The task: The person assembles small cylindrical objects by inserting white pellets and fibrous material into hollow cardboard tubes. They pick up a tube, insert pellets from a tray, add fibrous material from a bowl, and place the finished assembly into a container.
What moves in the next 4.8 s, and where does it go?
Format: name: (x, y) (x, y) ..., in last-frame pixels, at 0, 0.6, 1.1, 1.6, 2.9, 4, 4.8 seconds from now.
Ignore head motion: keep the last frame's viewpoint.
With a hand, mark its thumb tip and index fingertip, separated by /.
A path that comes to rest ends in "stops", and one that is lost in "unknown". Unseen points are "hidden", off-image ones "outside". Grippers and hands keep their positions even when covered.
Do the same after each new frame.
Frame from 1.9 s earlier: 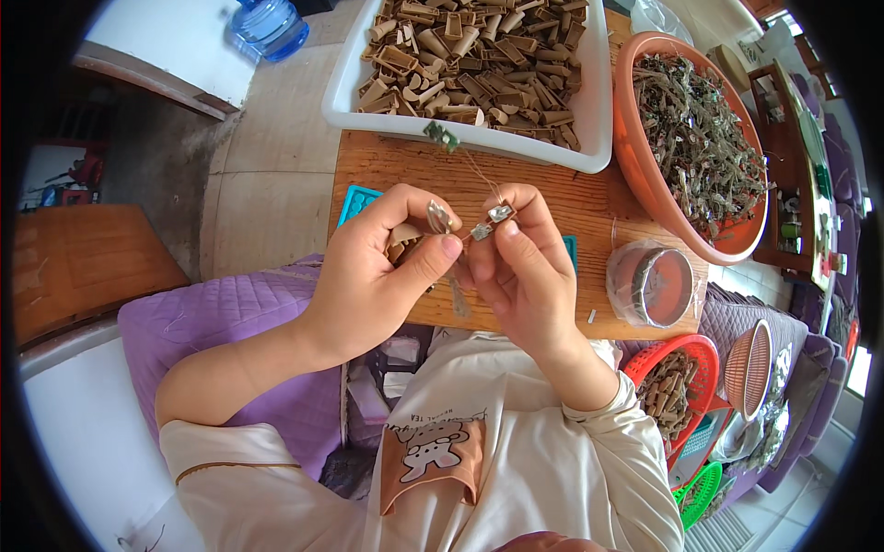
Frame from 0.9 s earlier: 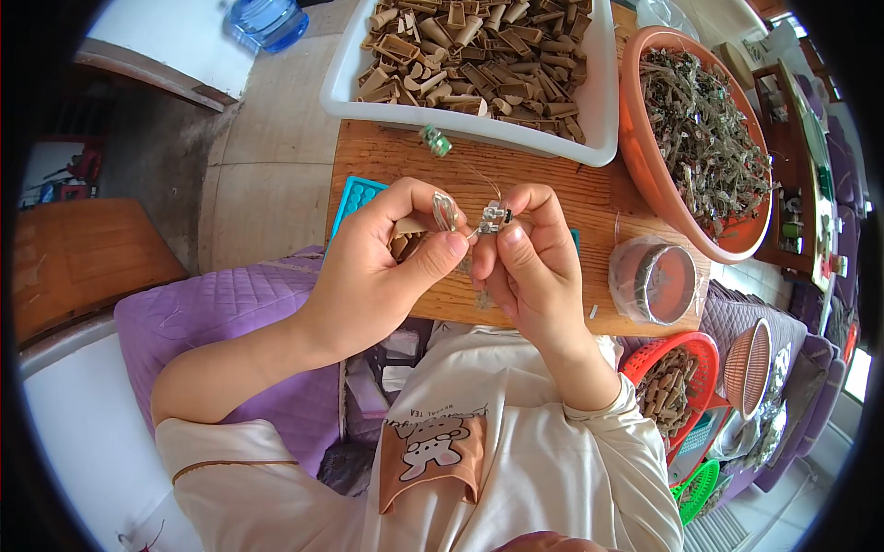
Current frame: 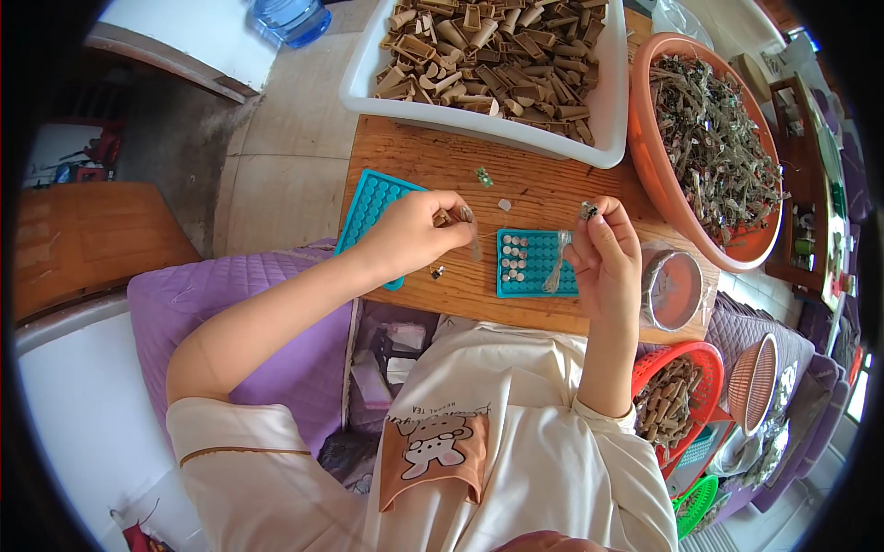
coiled wire light string with small circuit board: (569, 243) (543, 261) (502, 233) (522, 236) (472, 223) (450, 188) (470, 237)
coiled wire light string with green circuit board: (472, 224) (564, 174) stops
tan half-cylinder shell: (443, 218) (472, 220) (473, 230) (468, 237) (470, 229) (452, 196) (469, 249)
left hand: (472, 235)/(472, 227) (471, 193)/(494, 191) (479, 250)/(492, 201) (481, 260)/(490, 185) (485, 228)/(485, 215) (457, 198)/(467, 180) (481, 253)/(490, 230)
right hand: (593, 216)/(595, 212) (546, 235)/(553, 236) (486, 250)/(506, 247) (462, 263)/(480, 253) (490, 247)/(497, 233) (471, 244)/(497, 187) (535, 239)/(540, 226)

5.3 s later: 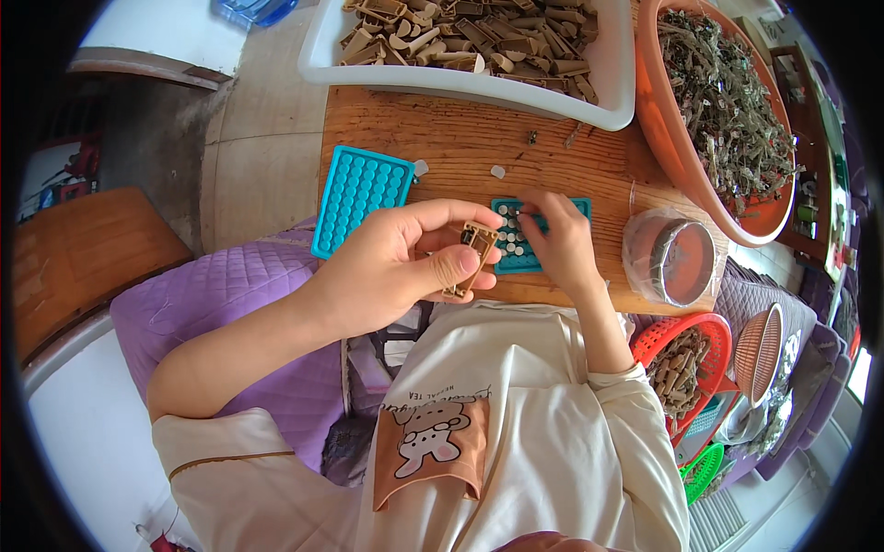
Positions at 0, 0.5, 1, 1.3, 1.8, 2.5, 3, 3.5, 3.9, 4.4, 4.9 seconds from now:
coiled wire light string with small circuit board: (472, 240) (464, 250) (465, 263) (472, 261) (473, 273) (460, 251) (469, 263) (464, 265) hidden hidden hidden
tan half-cylinder shell: (470, 255) (464, 254) (470, 262) (474, 261) (476, 271) (462, 253) (472, 263) (466, 265) (454, 261) (454, 262) (476, 274)
silver button cell battery: (517, 215) (474, 258) hidden hidden hidden hidden hidden hidden hidden hidden hidden
silver button cell battery: hidden hidden (520, 224) (519, 224) (489, 274) hidden hidden hidden hidden hidden hidden
silver button cell battery: hidden hidden hidden hidden (521, 239) (521, 239) (525, 234) (476, 270) (461, 266) hidden hidden
left hand: (481, 255)/(493, 223) (472, 272)/(485, 242) (471, 279)/(486, 255) (477, 282)/(489, 252) (478, 297)/(491, 252) (462, 268)/(481, 249) (476, 278)/(487, 254) (461, 284)/(478, 254) (452, 278)/(463, 253) (456, 277)/(469, 258) (478, 294)/(493, 273)
right hand: (530, 214)/(532, 201) (488, 266)/(495, 253) (529, 222)/(532, 202) (526, 228)/(526, 213) (492, 283)/(518, 281) (531, 235)/(540, 210) (530, 245)/(537, 222) (485, 277)/(493, 258) (473, 274)/(475, 251) (469, 274)/(461, 218) (462, 20)/(470, 2)

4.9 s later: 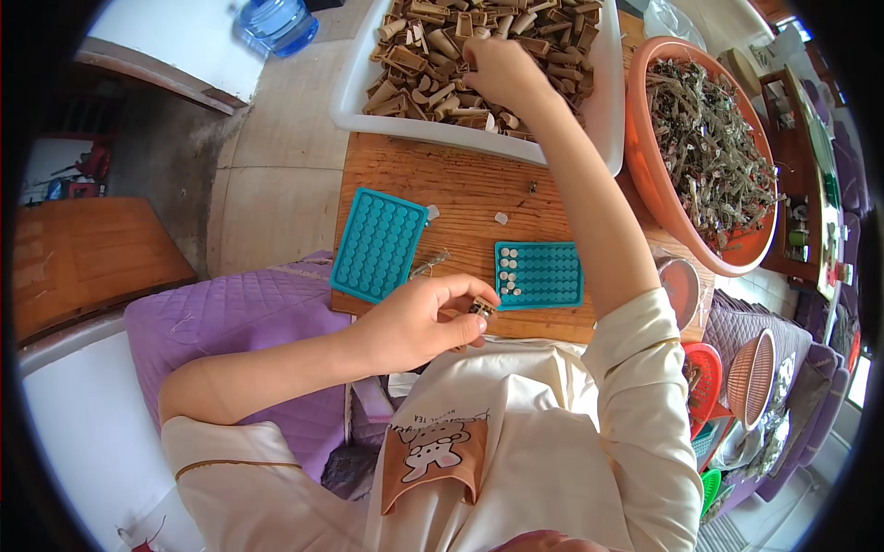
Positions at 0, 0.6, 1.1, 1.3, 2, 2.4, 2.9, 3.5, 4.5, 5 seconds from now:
coiled wire light string with small circuit board: hidden hidden (462, 251) (454, 195) (434, 192) (433, 201) (424, 231) hidden (489, 301) hidden
tan half-cylinder shell: (479, 309) (479, 309) (464, 265) (460, 255) (458, 255) (465, 263) (462, 298) (471, 317) (463, 288) (468, 299)
tan half-cylinder shell: hidden (514, 79) (606, 183) (553, 230) (487, 263) (480, 268) (462, 313) (473, 325) (471, 292) (476, 301)
left hand: (482, 326)/(494, 308) (485, 317)/(501, 295) (448, 254)/(472, 219) (451, 265)/(467, 211) (460, 277)/(468, 224) (470, 296)/(474, 241) (484, 347)/(475, 287) (486, 343)/(479, 308) (466, 290)/(483, 296) (461, 289)/(480, 268)
right hand: (469, 77)/(476, 59) (522, 68)/(524, 56) (608, 207)/(617, 193) (541, 261)/(555, 232) (460, 292)/(484, 266) (449, 294)/(472, 270) (383, 333)/(394, 305) (587, 320)/(586, 281) (676, 285)/(672, 273) (629, 295)/(629, 285)

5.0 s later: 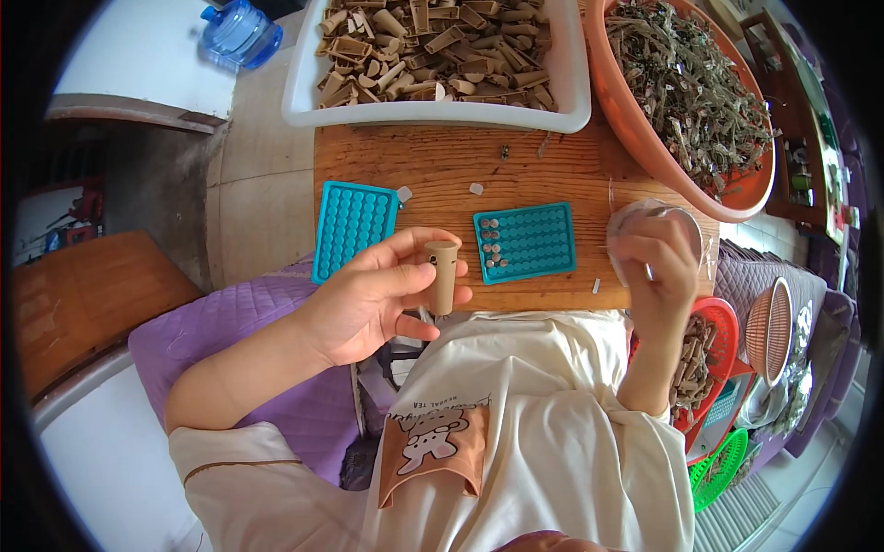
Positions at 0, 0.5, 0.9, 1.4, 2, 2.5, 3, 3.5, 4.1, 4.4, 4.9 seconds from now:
coiled wire light string with small circuit board: hidden hidden hidden hidden (412, 348) (423, 355) (537, 257) hidden hidden hidden hidden
tan half-cylinder shell: (438, 276) (425, 287) (431, 288) (430, 278) (433, 275) (435, 282) (604, 289) hidden hidden hidden hidden
tan half-cylinder shell: (447, 277) (433, 288) (439, 289) (438, 279) (441, 276) (443, 284) (607, 292) hidden hidden hidden hidden
tan half-cylinder shell: hidden hidden hidden hidden hidden hidden hidden hidden hidden (418, 60) (580, 124)
left hand: (426, 266)/(449, 242) (410, 257)/(448, 245) (419, 257)/(457, 247) (421, 257)/(451, 248) (417, 247)/(446, 257) (420, 256)/(446, 264) (414, 289)/(446, 276) outside outside outside (321, 441)/(299, 425)
right hand: (621, 254)/(618, 243) (476, 264)/(486, 247) (468, 276)/(471, 264) (458, 263)/(460, 262) (466, 248)/(465, 238) (467, 260)/(464, 251) (634, 310)/(636, 288) (708, 348)/(713, 333) (424, 62)/(424, 47) (427, 67)/(426, 52) (551, 151)/(577, 132)

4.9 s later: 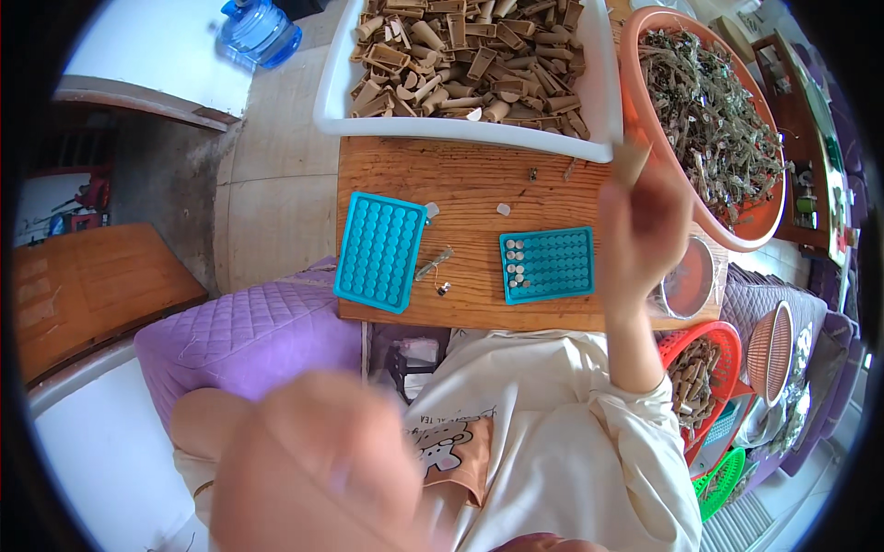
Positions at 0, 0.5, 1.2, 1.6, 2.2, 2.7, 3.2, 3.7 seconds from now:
coiled wire light string with green circuit board: (561, 171) (561, 171) (530, 260) (508, 291) (489, 301) (473, 284) (473, 282) (441, 252)
tan half-cylinder shell: (628, 163) (417, 237) (451, 309) (429, 305) (431, 294) (431, 250) (454, 277) (434, 241)
left hand: (408, 458)/(417, 448) (428, 244)/(447, 218) (466, 338)/(476, 301) (478, 324)/(477, 287) (477, 317)/(471, 288) (439, 263)/(464, 233) (464, 300)/(472, 249) (447, 270)/(446, 213)
right hand: (599, 185)/(626, 171) (525, 223)/(520, 201) (535, 264)/(536, 250) (504, 305)/(499, 283) (505, 298)/(505, 280) (481, 294)/(489, 274) (473, 292)/(486, 283) (464, 295)/(456, 269)

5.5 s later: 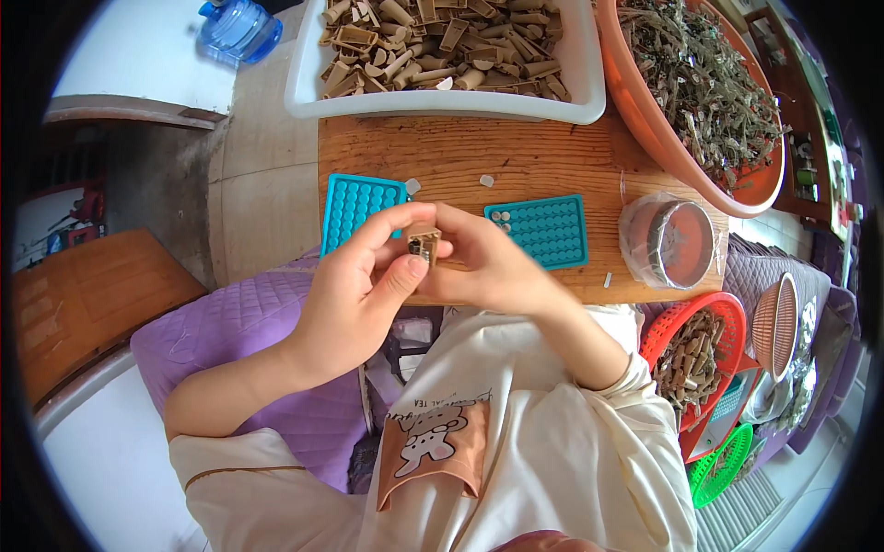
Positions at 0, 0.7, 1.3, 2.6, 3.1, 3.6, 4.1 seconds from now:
coiled wire light string with green circuit board: (418, 248) (434, 268) (431, 264) (433, 286) (441, 291) (443, 290) (435, 296)
tan half-cylinder shell: (423, 247) (435, 283) (433, 280) (436, 286) (444, 291) (446, 291) (439, 297)
silver button cell battery: hidden hidden (529, 234) (440, 292) (447, 296) hidden hidden
silver button cell battery: hidden hidden hidden hidden (508, 214) (455, 294) (442, 299)
left hand: (422, 259)/(433, 219) (438, 282)/(447, 235) (436, 281)/(448, 237) (433, 300)/(458, 272) (438, 305)/(462, 274) (443, 305)/(459, 267) (435, 307)/(460, 291)
right hand: (421, 281)/(415, 247) (527, 248)/(525, 228) (540, 246)/(537, 233) (522, 222)/(528, 204) (513, 216)/(514, 205) (465, 303)/(477, 301) (490, 282)/(499, 258)

